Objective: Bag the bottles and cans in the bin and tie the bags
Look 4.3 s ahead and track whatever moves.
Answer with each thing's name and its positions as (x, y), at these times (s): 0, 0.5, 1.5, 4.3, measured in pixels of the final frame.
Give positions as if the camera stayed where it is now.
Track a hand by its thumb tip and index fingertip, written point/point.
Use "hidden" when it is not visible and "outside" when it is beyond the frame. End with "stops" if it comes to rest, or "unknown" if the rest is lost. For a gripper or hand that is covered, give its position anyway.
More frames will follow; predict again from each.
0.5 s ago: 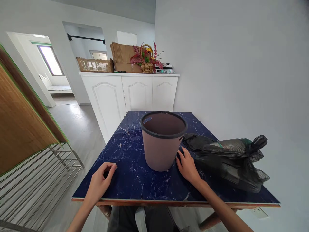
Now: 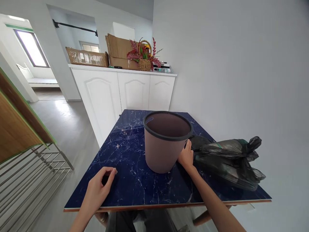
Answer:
black plastic bin liner: (199, 143) (193, 147) (207, 192) hidden
right hand: (178, 150)/(183, 142) (178, 152)/(182, 144) (216, 196)/(205, 188) unknown

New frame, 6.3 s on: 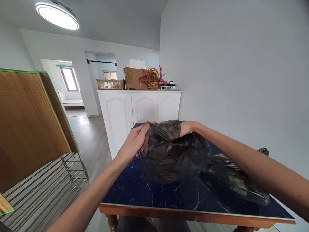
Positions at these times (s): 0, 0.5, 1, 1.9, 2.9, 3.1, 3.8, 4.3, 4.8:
pink trash bin with dark rim: (169, 164) (169, 164) (169, 164) (169, 164) (205, 145) stops
black plastic bin liner: (173, 150) (172, 137) (173, 141) (171, 149) (208, 132) (211, 132) (215, 132) stops
left hand: (151, 123)/(157, 130) (148, 124)/(147, 126) (141, 137)/(143, 137) (150, 174)/(143, 179) (148, 173)/(142, 180) (149, 173)/(142, 180) (145, 153)/(143, 150) (144, 147)/(142, 141) (143, 147)/(142, 142)
right hand: (165, 137)/(162, 135) (180, 117)/(175, 122) (197, 136)/(192, 131) (190, 155)/(182, 145) (207, 126)/(208, 125) (207, 127)/(207, 121) (169, 152)/(171, 147) (167, 148)/(169, 144) (167, 148)/(168, 144)

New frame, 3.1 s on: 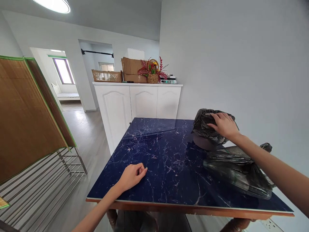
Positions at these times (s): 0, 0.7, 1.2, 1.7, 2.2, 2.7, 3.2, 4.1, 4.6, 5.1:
left hand: (149, 168)/(141, 175) (144, 148)/(142, 145) (143, 141)/(140, 136) stops
right hand: (209, 122)/(209, 115) (169, 146)/(171, 142) (166, 142)/(168, 139) stops

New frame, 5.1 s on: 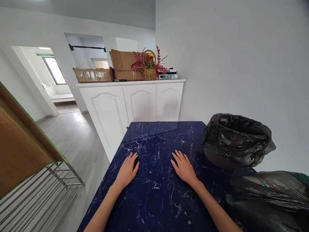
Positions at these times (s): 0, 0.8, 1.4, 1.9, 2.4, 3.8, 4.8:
filled black trash bag: (271, 200) (271, 200) (271, 200) (237, 192) (215, 187) (159, 159) (157, 162)
left hand: (139, 163)/(139, 155) (139, 163)/(140, 155) (139, 163)/(140, 156) (139, 163)/(139, 156) (139, 163)/(140, 156) (154, 175)/(155, 173) (153, 176)/(148, 157)
right hand: (171, 161)/(173, 153) (172, 161)/(173, 153) (176, 190)/(171, 178) unknown

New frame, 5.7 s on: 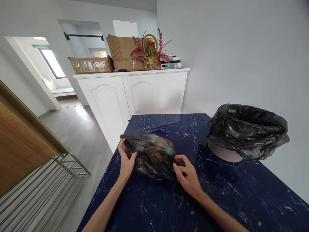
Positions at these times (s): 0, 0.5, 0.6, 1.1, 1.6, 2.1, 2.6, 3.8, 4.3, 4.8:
filled black trash bag: (151, 157) (151, 156) (150, 156) (150, 159) (153, 166) (156, 163) (158, 164) (154, 166) (156, 166) (157, 165)
clear bottle with teal cap: hidden hidden hidden hidden (142, 169) (143, 158) (136, 163) hidden (83, 164) (110, 151)
left hand: (135, 149)/(125, 139) (121, 147)/(119, 139) (126, 149)/(121, 139) (140, 165)/(128, 152) (143, 206)/(146, 201) (148, 158)/(131, 146) (137, 170)/(131, 153) unknown
right hand: (175, 165)/(179, 182) (181, 156)/(182, 166) (179, 157)/(180, 160) (163, 180)/(165, 162) (163, 190)/(161, 182) (166, 179)/(164, 181) (169, 172)/(166, 173) (176, 166)/(176, 158) (177, 167)/(178, 157) (176, 166)/(178, 161)

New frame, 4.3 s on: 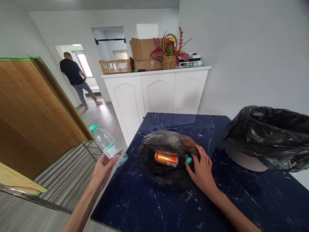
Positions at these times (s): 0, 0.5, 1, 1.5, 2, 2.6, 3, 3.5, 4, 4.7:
filled black trash bag: (167, 158) (167, 158) (168, 159) (170, 158) (171, 154) (173, 162) (169, 162) stops
clear bottle with teal cap: (109, 145) (128, 139) (134, 139) stops
clear bottle with teal cap: (185, 158) (185, 158) (189, 147) (202, 166) (201, 182) (162, 197) (106, 165) (117, 151) (121, 147) (125, 146)
left hand: (117, 155)/(117, 147) (136, 148)/(128, 142) (134, 156)/(128, 149) (181, 201)/(179, 200) (155, 189)/(181, 186) outside/(167, 203) (123, 172)/(115, 164) (129, 157)/(120, 152) (133, 155)/(123, 148) (122, 162)/(110, 152)
right hand: (187, 162)/(189, 153) (186, 161)/(189, 157) (199, 155)/(194, 156) (212, 152)/(204, 150) (209, 155)/(198, 153) (201, 159)/(195, 164) (190, 172)/(186, 175) (184, 168)/(179, 160) (180, 170)/(179, 155) (178, 171)/(177, 156)

